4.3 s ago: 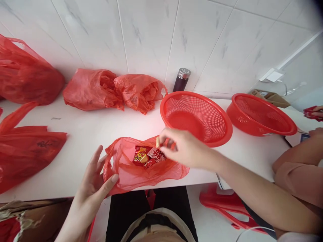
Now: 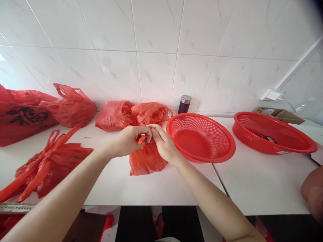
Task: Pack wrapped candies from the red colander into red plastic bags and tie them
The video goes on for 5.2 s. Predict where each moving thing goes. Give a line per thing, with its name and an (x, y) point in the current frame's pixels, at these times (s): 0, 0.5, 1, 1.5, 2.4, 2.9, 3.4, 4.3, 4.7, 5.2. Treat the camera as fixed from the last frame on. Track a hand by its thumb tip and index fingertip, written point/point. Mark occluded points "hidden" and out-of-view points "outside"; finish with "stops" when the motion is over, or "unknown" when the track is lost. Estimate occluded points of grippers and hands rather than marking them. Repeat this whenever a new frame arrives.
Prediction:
red plastic bag: (146, 159) (145, 166) (144, 167) (151, 174) (145, 173) (149, 173) (137, 157) (84, 170) (78, 168) (72, 166)
left hand: (142, 142)/(146, 144) (140, 145)/(149, 128) (123, 169)/(129, 161) (133, 164)/(139, 161) (118, 177)/(123, 183) (142, 169)/(144, 161) (126, 154)/(128, 151) (86, 162)/(77, 158) (89, 147)/(85, 147) (139, 135)/(156, 135)
right hand: (153, 129)/(146, 127) (149, 138)/(145, 137) (157, 140)/(153, 140) (160, 150)/(157, 149) (160, 142)/(157, 145) (152, 166)/(156, 144) (157, 158)/(159, 148) (157, 159)/(156, 155) (156, 159)/(156, 155) (160, 140)/(155, 138)

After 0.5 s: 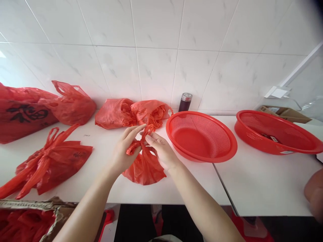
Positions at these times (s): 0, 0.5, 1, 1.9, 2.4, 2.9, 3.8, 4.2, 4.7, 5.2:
red plastic bag: (144, 165) (143, 166) (150, 172) (145, 172) (148, 172) (136, 156) (83, 169) (77, 167) (71, 165) (71, 165)
left hand: (138, 145)/(147, 127) (120, 169)/(127, 160) (132, 163)/(138, 160) (115, 177)/(121, 182) (140, 169)/(143, 160) (124, 154)/(126, 150) (84, 161)/(75, 157) (86, 146)/(83, 146) (137, 134)/(154, 134) (149, 137)/(156, 134)
right hand: (145, 138)/(142, 136) (155, 139)/(152, 139) (159, 150)/(156, 148) (159, 141)/(156, 144) (150, 165)/(155, 143) (155, 157)/(158, 147) (155, 159)/(155, 154) (155, 158)/(154, 154) (158, 139)/(153, 137) (155, 128)/(153, 136)

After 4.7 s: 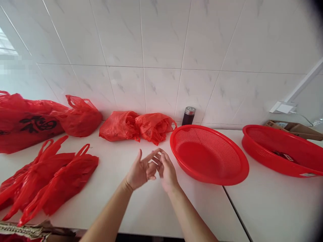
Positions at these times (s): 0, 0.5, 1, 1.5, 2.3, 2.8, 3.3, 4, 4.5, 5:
left hand: (141, 148)/(158, 149) (153, 151)/(160, 148) (145, 148)/(159, 149) (152, 156)/(165, 151) (145, 151)/(163, 150) (144, 149)/(142, 153) (136, 144)/(143, 142) (131, 145)/(134, 154) (136, 146)/(139, 151) (132, 144)/(138, 148)
right hand: (162, 154)/(157, 152) (159, 141)/(157, 150) (157, 145)/(154, 147) (164, 140)/(158, 153) (168, 140)/(158, 153) (170, 140)/(150, 139) (168, 141)/(149, 139) (142, 154)/(133, 150) (148, 151)/(136, 148) (154, 147)/(137, 147)

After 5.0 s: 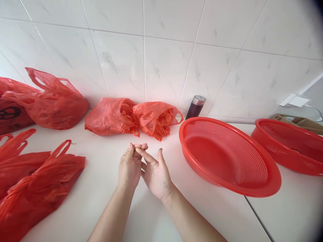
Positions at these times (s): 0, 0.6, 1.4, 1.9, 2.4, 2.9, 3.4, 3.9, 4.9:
red plastic bag: hidden hidden hidden hidden hidden hidden hidden (181, 181) (186, 221)
left hand: (131, 142)/(139, 146) (139, 143)/(150, 144) (157, 156)/(164, 145) (149, 194)/(141, 170) unknown
right hand: (162, 147)/(138, 146) (153, 150)/(151, 142) (168, 141)/(158, 150) (139, 157)/(135, 174) outside (170, 144)/(169, 137) (158, 139)/(157, 134) (191, 196)/(184, 188) (231, 205)/(226, 203)

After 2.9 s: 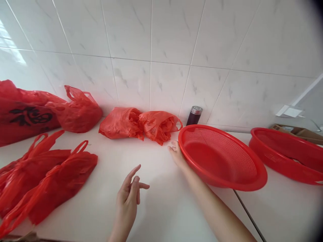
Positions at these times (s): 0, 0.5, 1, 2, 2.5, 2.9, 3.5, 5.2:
red plastic bag: hidden hidden (178, 177) (179, 206) (174, 192) (164, 185) (159, 182) (163, 195)
left hand: (137, 176)/(137, 167) (160, 141)/(162, 130) (157, 136)/(162, 130) (146, 189)/(149, 188) (158, 199)/(157, 217) (142, 193)/(134, 215) (148, 229)/outside unknown
right hand: (170, 148)/(170, 142) (160, 144)/(160, 139) (185, 189)/(179, 182) (216, 194)/(213, 194) (182, 209)/(179, 199) (196, 191)/(191, 186) (173, 184)/(168, 171) (211, 191)/(190, 178)

